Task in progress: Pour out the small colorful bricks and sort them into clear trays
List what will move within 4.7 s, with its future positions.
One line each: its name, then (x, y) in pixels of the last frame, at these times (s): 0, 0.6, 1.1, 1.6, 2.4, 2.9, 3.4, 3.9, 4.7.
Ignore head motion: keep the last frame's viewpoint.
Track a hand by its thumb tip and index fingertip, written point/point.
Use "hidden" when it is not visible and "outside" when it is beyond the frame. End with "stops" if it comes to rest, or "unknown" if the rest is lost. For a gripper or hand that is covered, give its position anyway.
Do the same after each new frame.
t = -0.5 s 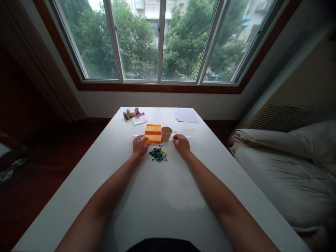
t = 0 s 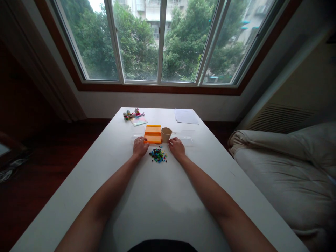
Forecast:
right hand: (171, 143)/(168, 143) (168, 144)/(167, 142) (169, 143)/(168, 142) (168, 144)/(167, 141) (169, 143)/(167, 141) (170, 144)/(168, 140) (170, 143)/(168, 140) (169, 144)/(168, 142) (170, 137)/(170, 131)

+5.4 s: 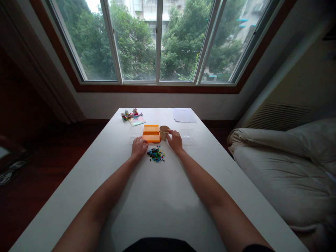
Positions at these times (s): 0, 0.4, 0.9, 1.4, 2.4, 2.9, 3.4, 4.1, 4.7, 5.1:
left hand: (147, 144)/(147, 143) (146, 144)/(146, 142) (146, 143)/(146, 142) (147, 144)/(146, 142) (145, 144)/(146, 142) (146, 144)/(146, 142) (146, 144)/(146, 143) (146, 144)/(146, 143) (146, 142)/(147, 141) (158, 151)/(160, 150)
right hand: (168, 135)/(167, 131) (173, 136)/(172, 134) (172, 140)/(171, 140) (170, 141)/(168, 141) (182, 138)/(181, 137) (181, 139)/(180, 139) (178, 140)/(178, 138) (177, 139)/(177, 139) (169, 141)/(168, 143) (162, 148)/(162, 148)

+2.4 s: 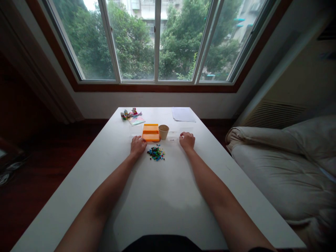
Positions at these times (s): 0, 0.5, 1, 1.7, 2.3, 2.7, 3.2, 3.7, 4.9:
left hand: (146, 143)/(146, 141) (146, 143)/(146, 141) (146, 143)/(146, 142) (146, 143)/(146, 142) (146, 141)/(147, 140) (158, 149)/(160, 149) (157, 158)/(162, 153) (153, 152)/(157, 148) (149, 149)/(150, 149)
right hand: (182, 136)/(180, 136) (181, 138)/(179, 137) (178, 138)/(177, 137) (177, 138)/(177, 138) (169, 140)/(168, 141) (162, 146)/(162, 147) (165, 148)/(163, 147) (161, 156)/(159, 153) (159, 158)/(156, 153)

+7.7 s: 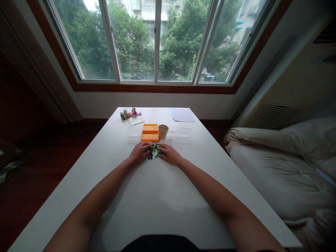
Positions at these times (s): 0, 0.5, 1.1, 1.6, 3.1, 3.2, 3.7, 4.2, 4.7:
left hand: (150, 151)/(153, 147) (150, 151)/(153, 147) (149, 151)/(152, 147) (150, 151)/(153, 147) (156, 155)/(157, 145) stops
right hand: (159, 156)/(156, 150) (159, 156)/(156, 150) (160, 153)/(157, 147) (163, 149)/(161, 145) (161, 156)/(157, 147) stops

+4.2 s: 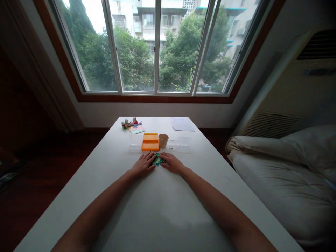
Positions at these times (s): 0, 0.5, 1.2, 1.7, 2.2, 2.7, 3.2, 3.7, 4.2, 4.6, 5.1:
left hand: (156, 166)/(157, 155) (156, 167)/(158, 156) (155, 166)/(158, 156) (154, 163)/(155, 154) (155, 161)/(156, 153) (156, 161)/(158, 153) (157, 164)/(160, 156) (150, 159)/(153, 154) (146, 159)/(150, 154) stops
right hand: (162, 164)/(158, 156) (162, 164)/(158, 155) (163, 161)/(161, 160) (162, 162)/(159, 159) (162, 161)/(159, 157) (162, 162)/(159, 157) (163, 160)/(161, 157) (168, 156)/(165, 155) (167, 160)/(163, 155) stops

